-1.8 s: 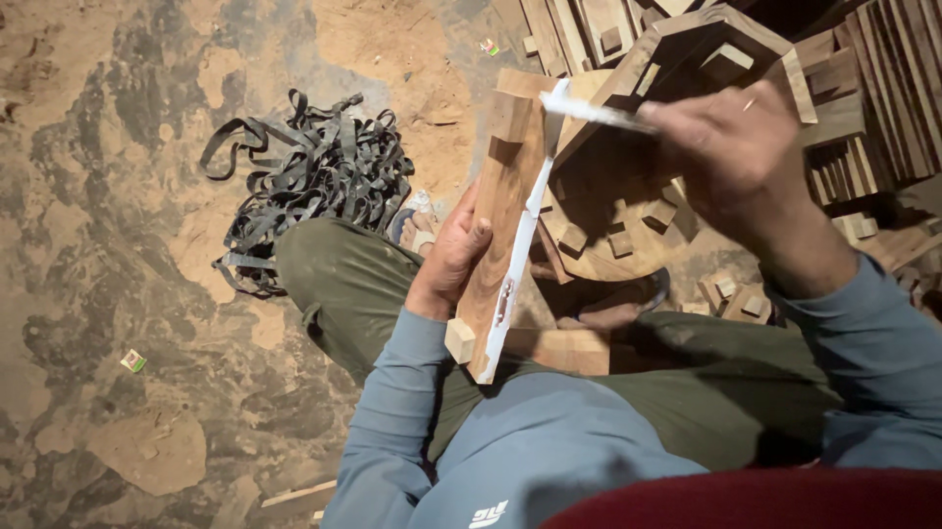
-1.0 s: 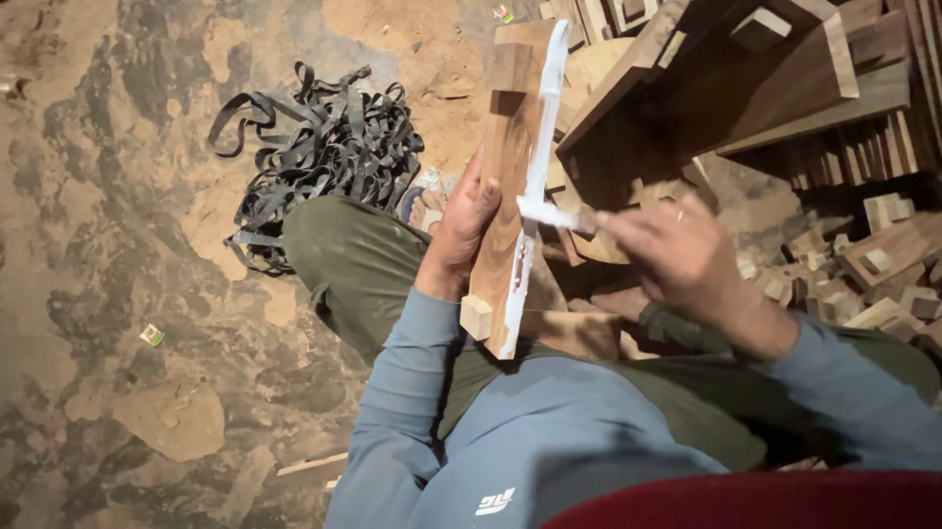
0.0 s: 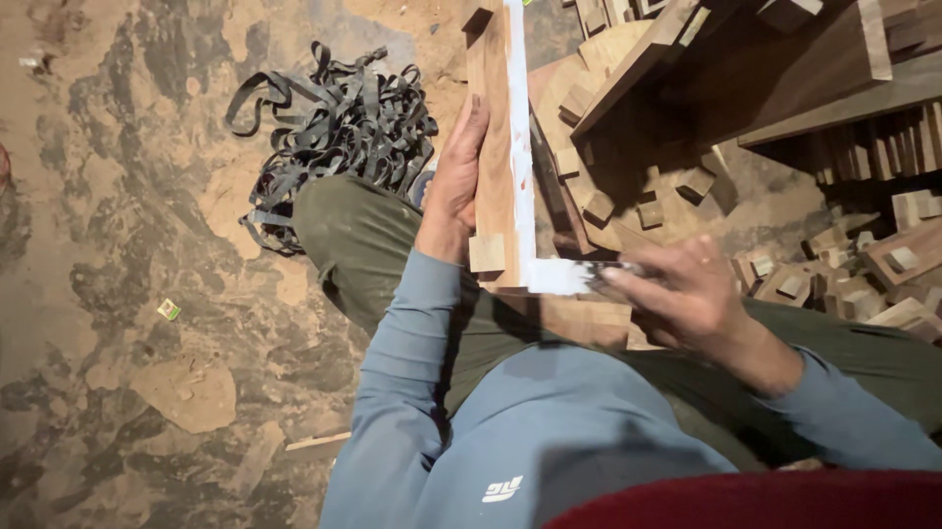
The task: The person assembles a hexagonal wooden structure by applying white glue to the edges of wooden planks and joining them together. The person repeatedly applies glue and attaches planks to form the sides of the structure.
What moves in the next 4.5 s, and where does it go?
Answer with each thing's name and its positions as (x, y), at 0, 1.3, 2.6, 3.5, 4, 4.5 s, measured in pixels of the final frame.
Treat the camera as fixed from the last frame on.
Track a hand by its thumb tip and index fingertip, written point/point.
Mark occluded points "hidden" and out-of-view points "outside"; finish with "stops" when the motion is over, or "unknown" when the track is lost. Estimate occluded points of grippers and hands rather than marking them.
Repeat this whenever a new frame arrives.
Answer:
wooden plank with two small blocks: (499, 135) (525, 173) (533, 170) (520, 162) (523, 157) (513, 156)
flat metal glue spreader: (580, 276) (599, 127) (663, 74) (649, 118) (586, 164) (560, 270)
left hand: (478, 99)/(504, 81) (499, 159)/(532, 111) (510, 163)/(534, 103) (490, 154)/(519, 100) (498, 148)/(517, 96) (490, 143)/(511, 94)
right hand: (627, 293)/(612, 275) (660, 118)/(636, 100) (727, 101)/(704, 69) (695, 143)/(666, 130) (643, 183)/(628, 161) (602, 292)/(591, 263)

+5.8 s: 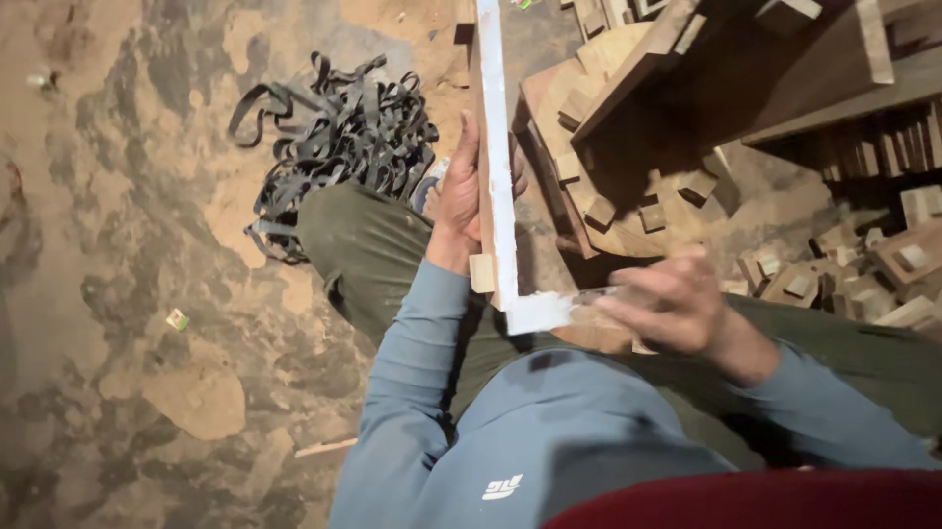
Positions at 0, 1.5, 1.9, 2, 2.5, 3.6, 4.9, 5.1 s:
wooden plank with two small blocks: (492, 153) (445, 143) (510, 165) (531, 175) (570, 182) outside (723, 235) (685, 237)
flat metal glue spreader: (562, 307) hidden hidden hidden hidden hidden hidden (727, 160)
left hand: (465, 115)/(501, 137) (450, 132)/(469, 124) (484, 165)/(522, 156) (504, 174)/(539, 157) (526, 187)/(586, 153) outside (676, 228)/(681, 183) (655, 229)/(666, 188)
right hand: (613, 311)/(602, 306) (743, 112)/(755, 100) (884, 243)/(856, 100) (774, 241)/(723, 104) (644, 252)/(616, 132) outside (692, 238)/(718, 220) (706, 234)/(724, 209)

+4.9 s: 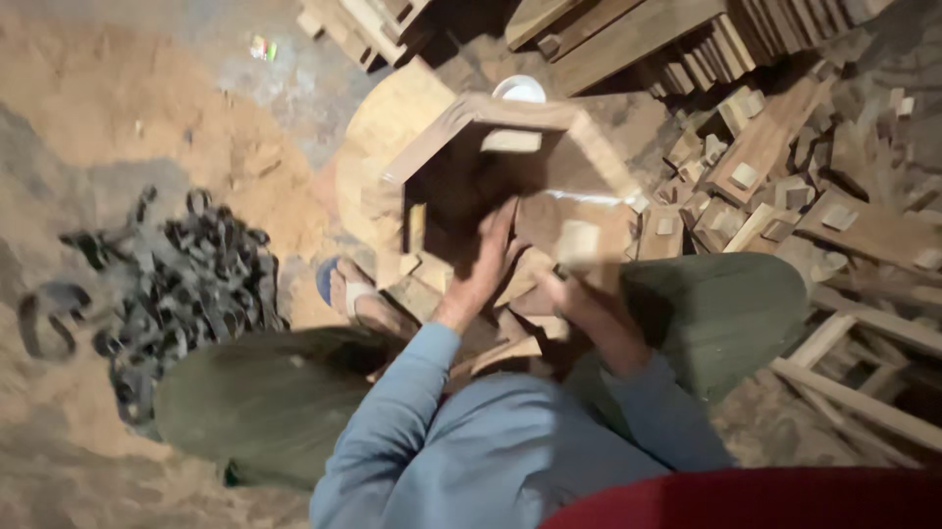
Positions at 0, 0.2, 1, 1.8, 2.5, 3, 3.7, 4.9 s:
wooden plank with two small blocks: (567, 242) (537, 253) (451, 294) (454, 309) (472, 318) (473, 299) (532, 260) (522, 276)
left hand: (527, 240)/(511, 199) (509, 248)/(501, 206) (478, 270)/(479, 255) (485, 270)/(484, 252) (498, 267)/(496, 245) (487, 280)/(485, 251) (572, 352)/(585, 220) (562, 344)/(553, 261)
right hand: (539, 268)/(554, 239) (551, 252)/(557, 215) (506, 207)/(498, 184) (507, 234)/(500, 203) (515, 235)/(510, 198) (506, 280)/(517, 198) (503, 251)/(520, 185) (498, 254)/(515, 193)

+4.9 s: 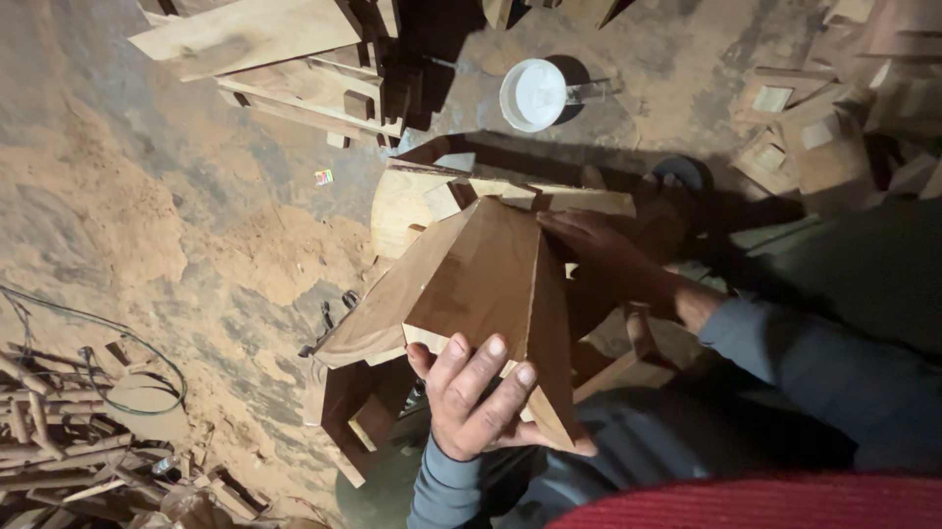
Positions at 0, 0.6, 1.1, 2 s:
wooden plank with two small blocks: (552, 338) (554, 342) (556, 340) (587, 239)
left hand: (586, 435)/(526, 368) (591, 443)/(532, 371) (584, 441)/(537, 371) (586, 417)/(517, 333)
right hand: (555, 282)/(539, 219) (553, 281)/(535, 221) (553, 282)/(538, 223) (567, 239)/(557, 223)

